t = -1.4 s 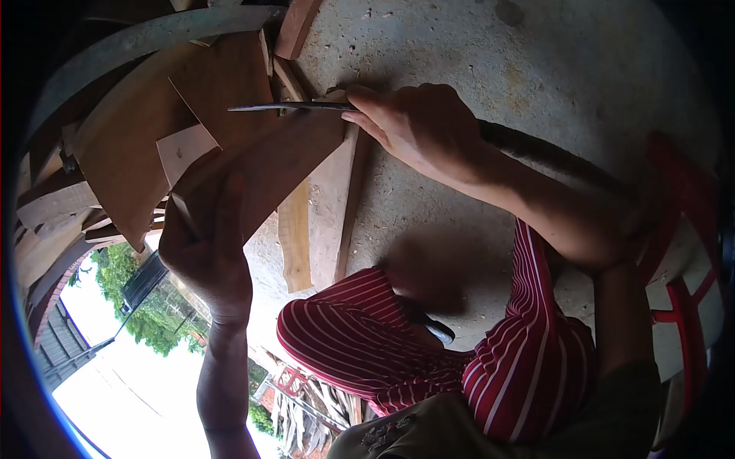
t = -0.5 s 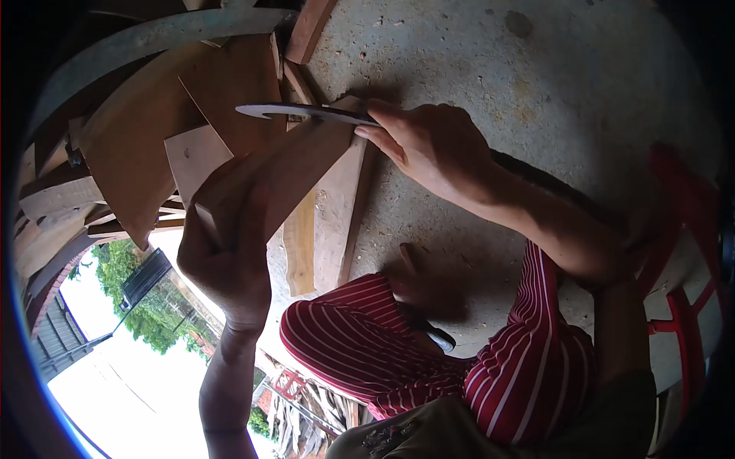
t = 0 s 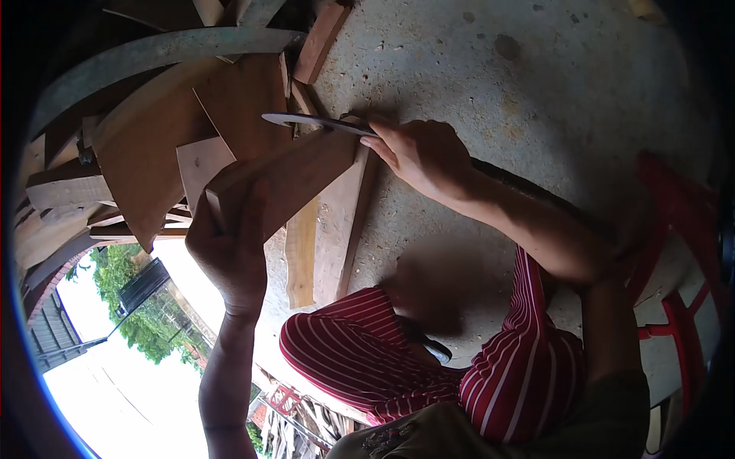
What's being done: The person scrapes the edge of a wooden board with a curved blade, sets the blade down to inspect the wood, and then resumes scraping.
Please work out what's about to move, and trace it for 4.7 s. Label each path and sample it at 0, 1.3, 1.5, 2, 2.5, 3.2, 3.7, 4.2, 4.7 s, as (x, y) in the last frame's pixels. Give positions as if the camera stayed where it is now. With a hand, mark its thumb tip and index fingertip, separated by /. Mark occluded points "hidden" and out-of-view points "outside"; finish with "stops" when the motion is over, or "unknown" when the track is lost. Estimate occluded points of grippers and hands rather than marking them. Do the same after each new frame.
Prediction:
flat brown wooden board: (287, 181) (283, 169) (285, 172) (288, 173) (293, 167) (297, 165) (295, 171) (287, 171) (288, 167)
long-handled curved blade: (333, 124) (343, 115) (355, 114) (343, 120) (362, 112) (351, 118) (355, 117) (350, 118) (366, 117)
left hand: (259, 187)/(239, 164) (250, 182)/(235, 159) (252, 182)/(234, 157) (252, 181)/(233, 157) (250, 177)/(233, 157) (248, 173)/(233, 154) (251, 180)/(234, 159) (250, 173)/(235, 152) (245, 175)/(234, 154)
right hand: (366, 142)/(382, 132) (379, 134)/(394, 129) (384, 134)/(398, 129) (378, 139)/(388, 131) (384, 126)/(396, 120) (383, 141)/(392, 134) (387, 138)/(398, 134) (382, 136)/(397, 131) (393, 134)/(403, 126)

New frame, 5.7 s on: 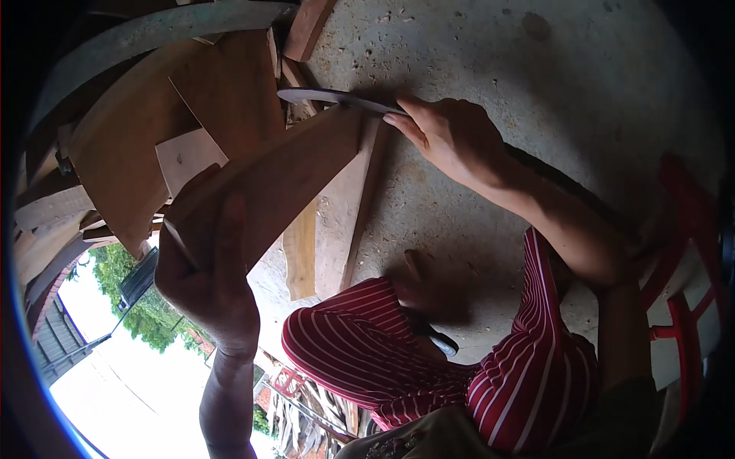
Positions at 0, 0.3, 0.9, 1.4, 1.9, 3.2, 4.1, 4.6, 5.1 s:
flat brown wooden board: (271, 181) (270, 183) (281, 185) (280, 190) (288, 200) (278, 184) (284, 193) (273, 186) (279, 196)
long-handled curved blade: (353, 101) (342, 105) (331, 114) (328, 113) (323, 139) (333, 116) (328, 120) (327, 104) (329, 136)
left hand: (231, 203)/(208, 174) (230, 206)/(213, 171) (258, 216)/(236, 185) (242, 214)/(219, 185) (261, 219)/(232, 187) (241, 209)/(218, 182) (254, 219)/(230, 184) (231, 207)/(208, 177) (251, 215)/(227, 181)
right hand: (394, 116)/(413, 111) (384, 123)/(403, 114) (378, 128)/(396, 118) (369, 137)/(386, 120) (377, 164)/(389, 142) (377, 141)/(393, 129) (369, 147)/(384, 132) (368, 126)/(379, 112) (386, 157)/(403, 145)

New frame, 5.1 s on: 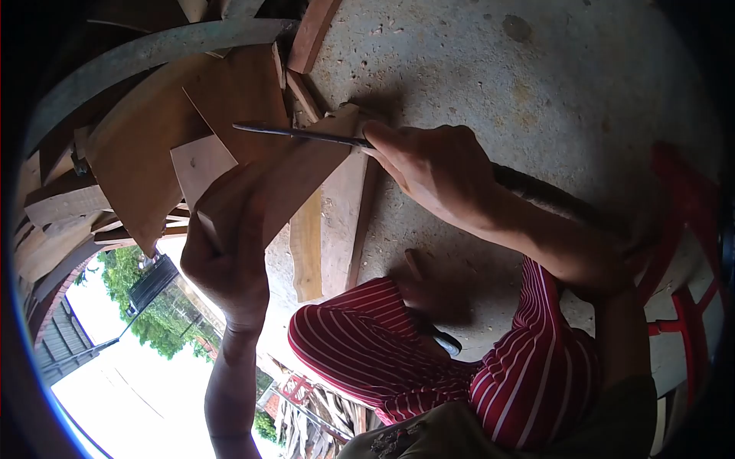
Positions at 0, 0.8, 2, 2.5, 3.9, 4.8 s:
flat brown wooden board: (281, 186) (268, 172) (271, 168) (272, 168) (273, 174) (278, 171)
long-handled curved blade: (325, 138) (341, 110) (345, 101) (355, 100) (348, 99) (347, 101)
left hand: (257, 201)/(238, 173) (207, 173)/(203, 152) (219, 177)/(204, 160) (217, 177)/(206, 161) (234, 189)/(219, 165) (240, 189)/(223, 166)
right hand: (374, 155)/(389, 144) (376, 128)/(391, 122) (377, 117)/(385, 106) (385, 120)/(396, 110) (380, 113)/(393, 108) (375, 116)/(389, 110)

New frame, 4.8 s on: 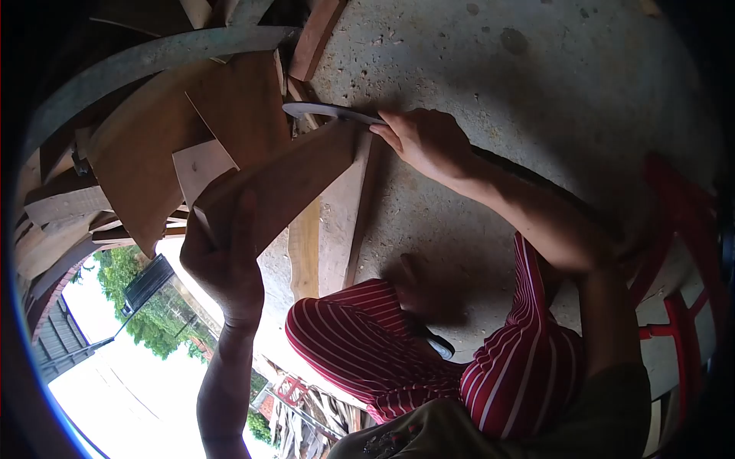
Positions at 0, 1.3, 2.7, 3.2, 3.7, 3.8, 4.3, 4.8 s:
long-handled curved blade: (347, 114) (356, 111) (330, 127) (340, 117) (352, 102) (340, 115) stops
left hand: (246, 200)/(230, 177) (244, 199)/(223, 175) (239, 197)/(229, 174) (241, 198)/(222, 174) (233, 190)/(218, 172) (237, 194)/(224, 173) (237, 195)/(221, 169) (247, 198)/(231, 177)
right hand: (373, 129)/(387, 123) (389, 129)/(404, 126) (363, 146)/(376, 132) (372, 135)/(380, 119) (381, 120)/(398, 116) (377, 135)/(395, 128) (377, 126)/(395, 123) (374, 131)/(390, 125)

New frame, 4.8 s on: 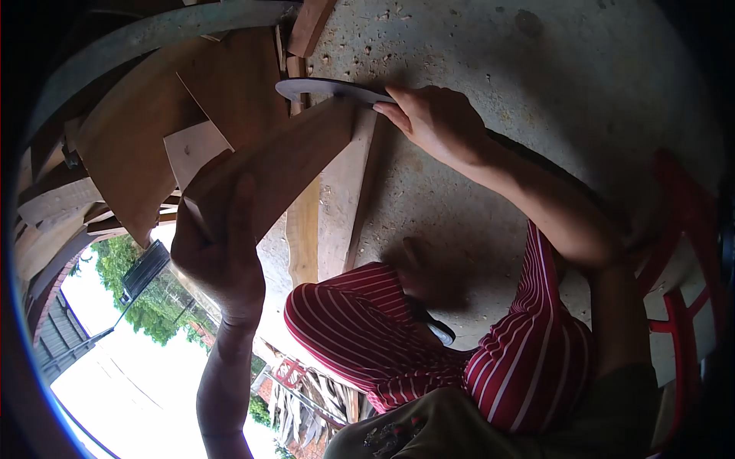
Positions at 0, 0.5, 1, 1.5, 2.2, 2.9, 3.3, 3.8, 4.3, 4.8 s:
flat brown wooden board: (279, 165) (271, 164) (272, 166) (281, 167) (277, 161) (267, 165) (266, 157) (270, 155) (267, 161) (267, 161)
long-handled curved blade: (349, 92) (339, 95) (335, 93) (337, 100) (353, 85) (344, 93) (354, 85) (340, 87) (332, 94) (342, 85)
left hand: (241, 185)/(223, 161) (232, 181)/(215, 155) (236, 182)/(217, 157) (237, 183)/(230, 164) (236, 180)/(217, 157) (208, 171)/(203, 150) (208, 170)/(199, 151) (215, 173)/(206, 155) (217, 171)/(206, 153) (209, 166)/(200, 146)
right hand: (380, 110)/(398, 103) (377, 113)/(395, 105) (368, 110)/(388, 102) (376, 117)/(390, 106) (382, 105)/(397, 97) (380, 112)/(396, 104) (385, 102)/(401, 99) (375, 107)/(386, 100) (370, 111)/(390, 107) (371, 98)/(391, 92)

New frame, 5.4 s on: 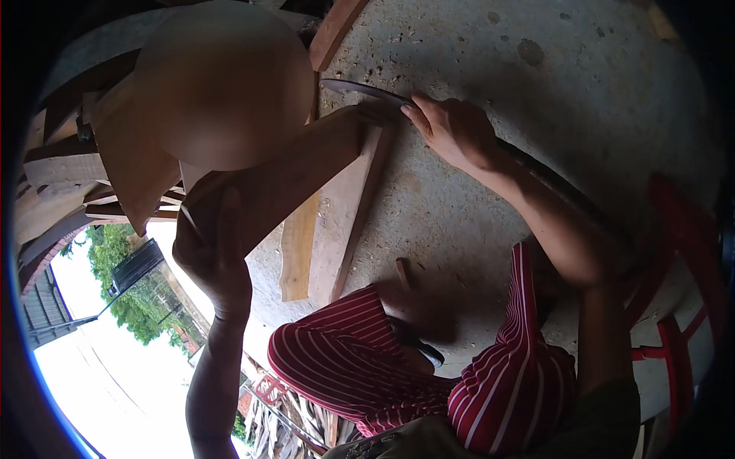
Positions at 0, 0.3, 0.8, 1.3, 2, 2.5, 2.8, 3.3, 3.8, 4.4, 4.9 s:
flat brown wooden board: (279, 176) (288, 209) (323, 217) (381, 252) (379, 291) (390, 291) (395, 308) (338, 302) (294, 278) (254, 185) (270, 165)
long-handled curved blade: (374, 92) (396, 95) (404, 80) (435, 107) (435, 107) (435, 107) (435, 107) (435, 107) (435, 107) (442, 68) (433, 89)
left hand: (233, 194)/(218, 174) (261, 260)/(243, 250) (282, 271)/(288, 253) (284, 275)/(341, 252) (283, 304)/(360, 281) (311, 306)/(370, 294) (328, 323)/(381, 309) (298, 352)/(313, 302) (256, 310)/(256, 278) (225, 189)/(216, 169) (235, 168)/(230, 143)
right hand: (408, 109)/(424, 111) (430, 114)/(440, 105) (420, 124)/(424, 97) (443, 160)/(440, 160) (449, 190)/(458, 210) (457, 187)/(434, 173) (475, 200)/(430, 196) (402, 206)/(386, 191) (402, 144)/(393, 127) (480, 89)/(488, 75) (471, 115)/(476, 96)

